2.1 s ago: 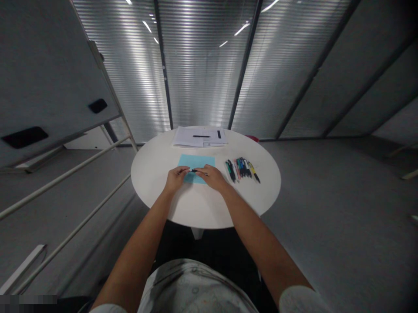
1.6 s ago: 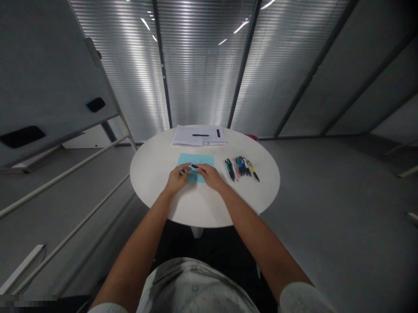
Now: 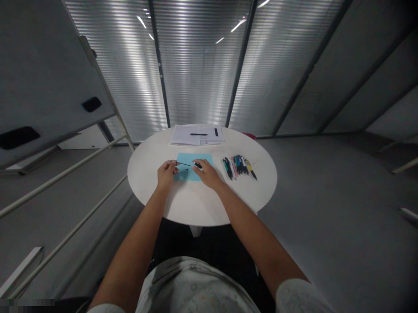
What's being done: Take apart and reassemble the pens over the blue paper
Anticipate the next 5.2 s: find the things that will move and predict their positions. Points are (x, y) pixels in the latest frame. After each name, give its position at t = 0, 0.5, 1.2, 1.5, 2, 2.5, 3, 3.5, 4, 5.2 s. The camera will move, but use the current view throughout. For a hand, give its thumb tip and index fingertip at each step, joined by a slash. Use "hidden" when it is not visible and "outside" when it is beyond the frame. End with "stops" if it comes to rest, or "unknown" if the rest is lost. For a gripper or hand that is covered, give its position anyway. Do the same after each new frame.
white pen with black grip: (200, 167) (195, 167) (195, 167) (195, 166) (195, 167) (199, 169) (197, 170) (197, 171) (197, 174) (196, 175)
left hand: (176, 161)/(177, 165) (174, 161)/(174, 165) (183, 164)/(184, 163) (189, 166)/(188, 163) (188, 166)/(188, 164) (185, 172)/(187, 170) (187, 171)/(186, 169) (189, 173)/(188, 173) (190, 176)/(189, 176) (190, 176)/(188, 176)
right hand: (193, 168)/(193, 163) (194, 170)/(188, 165) (192, 169)/(189, 167) (192, 169)/(189, 166) (191, 169)/(189, 167) (195, 170)/(193, 168) (194, 171)/(192, 169) (194, 172)/(190, 170) (194, 177)/(193, 176) (196, 175)/(196, 177)

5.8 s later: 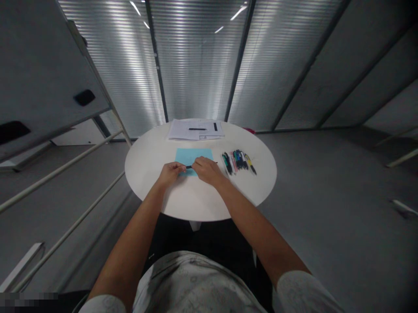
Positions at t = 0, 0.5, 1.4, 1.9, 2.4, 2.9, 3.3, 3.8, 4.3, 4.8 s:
white pen with black grip: (194, 166) (195, 169) (195, 165) (194, 162) (195, 162) (205, 158) (209, 153) (188, 154) (202, 154) (215, 155)
left hand: (187, 167)/(185, 171) (188, 171)/(186, 169) (184, 166)/(182, 164) (183, 166)/(182, 164) (183, 165)/(182, 164) (186, 172)/(188, 167) (178, 173)/(183, 168) (181, 180)/(183, 177) stops
right hand: (195, 167)/(195, 170) (197, 172)/(192, 168) (201, 161)/(203, 162) (203, 157)/(203, 160) (204, 156)/(204, 155) (215, 139)/(209, 150) (213, 136)/(213, 144) (183, 144)/(183, 156) unknown

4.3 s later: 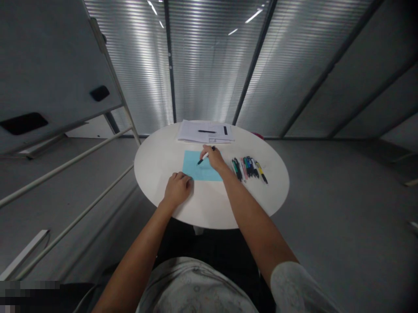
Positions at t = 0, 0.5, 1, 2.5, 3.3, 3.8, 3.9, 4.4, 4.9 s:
white pen with black grip: (213, 159) (226, 160) (211, 168) (217, 169) (230, 166) (232, 169) stops
left hand: (189, 183)/(192, 180) (188, 182)/(191, 179) (188, 183)/(190, 179) (191, 189)/(189, 177) (191, 189)/(189, 177) (195, 193)/(192, 179) (195, 193)/(192, 178) unknown

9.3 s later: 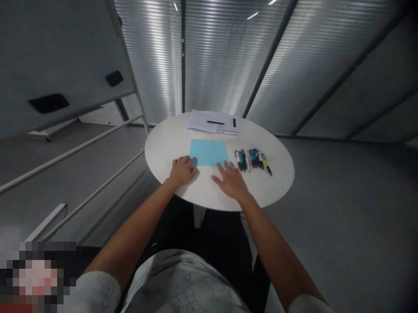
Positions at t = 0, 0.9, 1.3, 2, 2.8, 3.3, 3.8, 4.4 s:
bunch of assorted pens: (253, 160) (255, 158) (253, 159) (248, 158) (205, 146) (185, 143) (166, 141) (167, 143)
teal pen with black grip: (242, 160) (242, 160) (242, 160) hidden hidden hidden (170, 141) (173, 141)
left hand: (196, 169)/(195, 159) (195, 167)/(195, 159) (201, 156)/(199, 152) (206, 158)/(207, 154) (205, 135)/(212, 143) (192, 135)/(192, 138) (170, 143)/(163, 139) (174, 143)/(159, 137)
right hand: (213, 177)/(218, 164) (237, 161)/(242, 155) (243, 155)/(263, 152) (242, 158)/(253, 145) (202, 140)/(202, 140) (191, 140)/(188, 137) (224, 153)/(222, 151) (222, 156)/(218, 154)

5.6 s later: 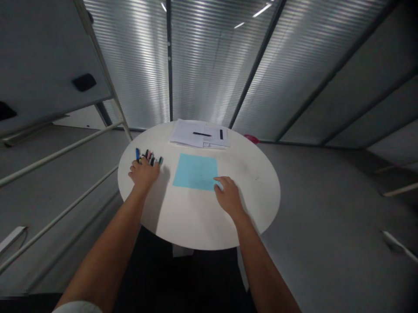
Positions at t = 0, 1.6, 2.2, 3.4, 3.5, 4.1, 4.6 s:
teal pen with black grip: (160, 162) (159, 170) (171, 166) (200, 166) stops
left hand: (158, 163)/(146, 160) (174, 184)/(173, 176) (167, 171)/(168, 170) (186, 164)/(186, 163) stops
right hand: (216, 185)/(213, 179) (213, 207)/(220, 193) (221, 185)/(219, 182) (213, 162)/(214, 164) stops

